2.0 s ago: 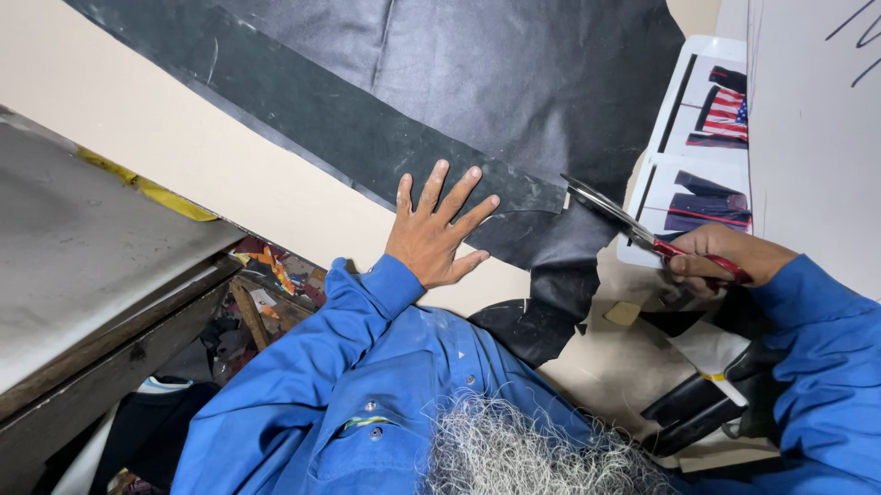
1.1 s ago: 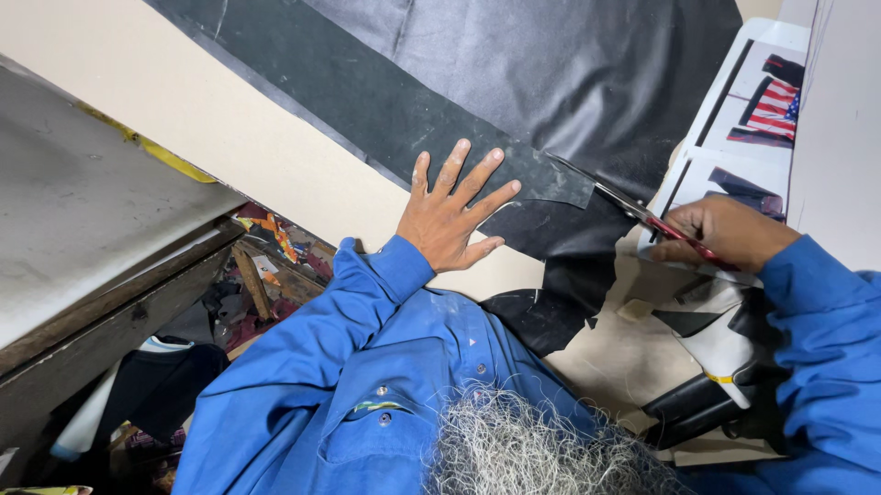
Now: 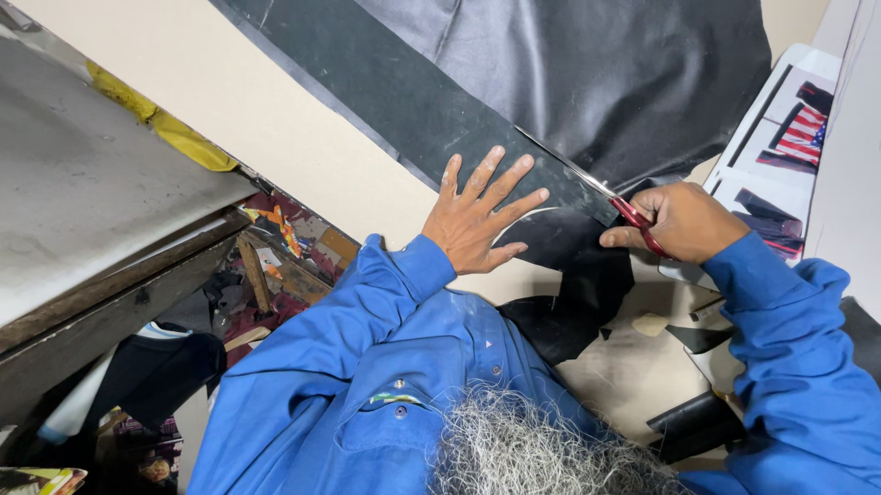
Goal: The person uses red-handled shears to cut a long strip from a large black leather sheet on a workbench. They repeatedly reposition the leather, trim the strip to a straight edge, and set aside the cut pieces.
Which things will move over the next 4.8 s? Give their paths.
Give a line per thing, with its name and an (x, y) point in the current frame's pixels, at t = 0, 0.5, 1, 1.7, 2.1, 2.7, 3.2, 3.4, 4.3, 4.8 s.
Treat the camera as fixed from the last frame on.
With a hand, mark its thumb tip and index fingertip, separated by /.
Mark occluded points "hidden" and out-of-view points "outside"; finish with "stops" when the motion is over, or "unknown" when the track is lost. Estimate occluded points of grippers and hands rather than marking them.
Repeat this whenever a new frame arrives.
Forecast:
red-handled shears: (611, 198) (614, 211) (577, 182) (550, 162) (511, 139) (476, 129) (436, 98) (411, 74) (423, 78) (385, 43)
left hand: (522, 250)/(547, 192) (507, 228)/(505, 152) (433, 96)/(353, 32) (433, 98)/(356, 36) (429, 94)/(352, 36) (433, 96)/(351, 41) (433, 94)/(348, 39) (434, 96)/(347, 39) outside outside
right hand: (606, 243)/(642, 245) (621, 249)/(650, 258) (590, 224)/(626, 232) (563, 207)/(605, 211) (530, 188)/(572, 194) (494, 169)/(530, 180) (459, 139)/(498, 151) (444, 123)/(480, 135) (453, 128)/(486, 136) (428, 106)/(460, 115)

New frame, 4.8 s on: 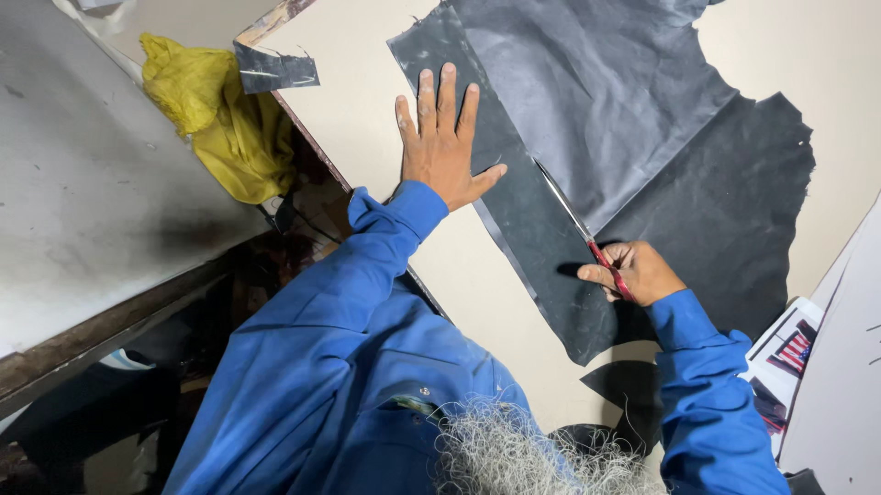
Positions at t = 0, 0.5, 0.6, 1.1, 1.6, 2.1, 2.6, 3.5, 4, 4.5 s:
red-handled shears: (586, 235) (572, 213) (569, 207) (551, 184) (532, 148) (518, 116) (500, 86) (740, 343) (729, 367) (729, 367)
large black leather sheet: (654, 165) (654, 165) (654, 165) (654, 165) (654, 165) (654, 165) (654, 165) (763, 296) (710, 350) (710, 350)
tapered dark leather panel with curved end: (512, 193) (512, 193) (512, 193) (512, 193) (512, 193) (512, 193) (512, 193) (523, 225) (500, 184) (647, 201)
left hand: (499, 166)/(470, 83) (501, 155)/(470, 82) (503, 155)/(469, 80) (506, 161)/(465, 82) (508, 163)/(461, 81) (508, 162)/(460, 80) (508, 163)/(459, 83) (558, 228)/(569, 180) (607, 340)/(628, 323) unknown
right hand: (579, 270)/(599, 282) (559, 250)/(585, 260) (558, 240)/(571, 247) (539, 217)/(567, 229) (524, 183)/(549, 199) (509, 152)/(530, 171) (494, 124)/(519, 142) (706, 353)/(721, 373) (642, 408)/(660, 404) (580, 347)/(587, 336)

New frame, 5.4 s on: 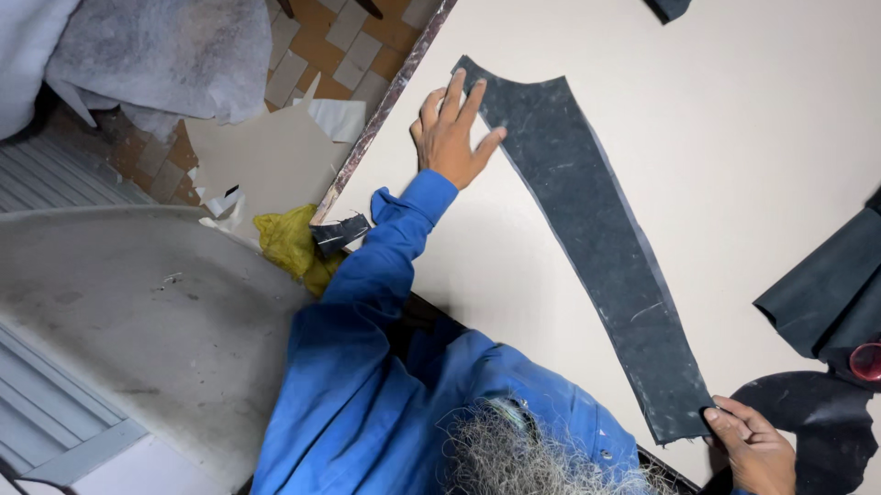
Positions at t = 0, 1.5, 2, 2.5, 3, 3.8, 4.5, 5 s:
red-handled shears: (867, 357) (867, 357) outside outside (750, 479) (735, 446) (727, 429) (714, 394)
tapered dark leather panel with curved end: (589, 234) (555, 198) (588, 257) (608, 280) (617, 296) (615, 287) (615, 274) (613, 265)
left hand: (493, 132)/(477, 86) (489, 142)/(479, 89) (659, 424)/(668, 418) (689, 443)/(692, 434) (692, 440)/(697, 439) (688, 442)/(693, 439) (686, 448)/(694, 443) (686, 453)/(695, 447)
right hand: (707, 412)/(712, 401) (706, 422)/(724, 412) (869, 345)/outside (849, 489)/(842, 481) outside (726, 471)/(739, 488) (712, 448)/(724, 463) (703, 420)/(714, 433)

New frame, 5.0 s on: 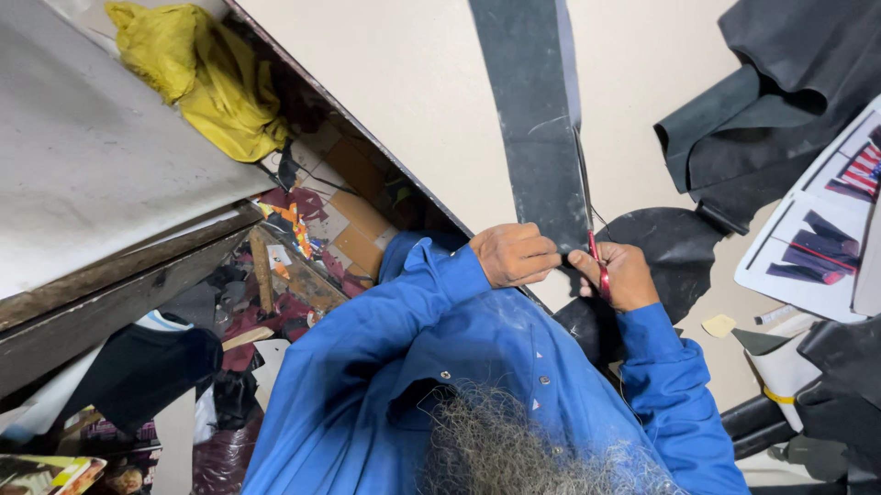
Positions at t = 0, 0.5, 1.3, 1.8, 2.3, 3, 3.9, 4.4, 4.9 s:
red-handled shears: (589, 223) (585, 190) (581, 157) (580, 143) (579, 147) (572, 101) (571, 46) (566, 10) outside
tapered dark leather panel with curved end: (530, 103) (522, 93) (528, 78) (526, 47) stops
left hand: (546, 270)/(555, 260) (547, 270)/(555, 263) (542, 271)/(553, 263) (548, 252)/(558, 217) (495, 42)/outside (494, 40)/outside (493, 35)/outside stops
right hand: (572, 254)/(578, 270) (570, 219)/(585, 248) (561, 181)/(582, 215) (558, 167)/(575, 197) (558, 169)/(566, 191) (546, 115)/(559, 141) (539, 41)/(556, 80) (531, 1)/(551, 47) outside/(547, 10)

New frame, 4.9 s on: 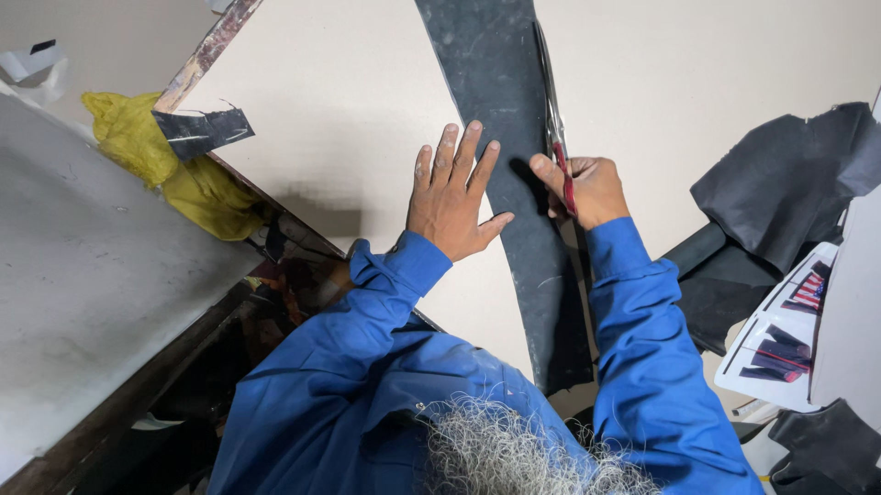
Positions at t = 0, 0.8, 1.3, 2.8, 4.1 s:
red-handled shears: (556, 135) (582, 104) (599, 113) (630, 116) hidden
large black leather sheet: (771, 213) (771, 213) (771, 213) (771, 213) (694, 206)
tapered dark leather panel with curved end: (512, 144) (512, 144) (480, 177) hidden outside
thin leather trimming: (582, 261) (582, 261) (582, 261) (637, 290) hidden
left hand: (508, 217)/(492, 144) (510, 207)/(490, 136) (440, 22)/outside (644, 190)/(642, 134) outside
right hand: (534, 165)/(554, 197) (556, 139)/(577, 160) (570, 367)/(602, 353) unknown

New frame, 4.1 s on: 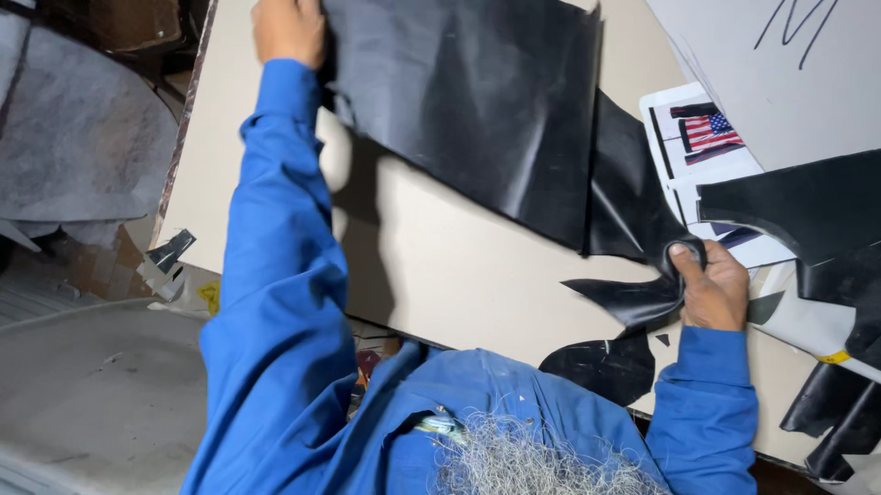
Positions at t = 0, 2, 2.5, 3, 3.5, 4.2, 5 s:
large black leather sheet: (502, 124) (417, 189) stops
long dark leather strip: hidden hidden (388, 263) (347, 185) (282, 199) (396, 241) (445, 192)
left hand: (289, 14)/(277, 21) (385, 265)/(365, 211) (324, 234)/(334, 224) (295, 184)/(281, 138) (190, 192)/(174, 147) (249, 199)/(236, 188) (290, 197)/(292, 164)

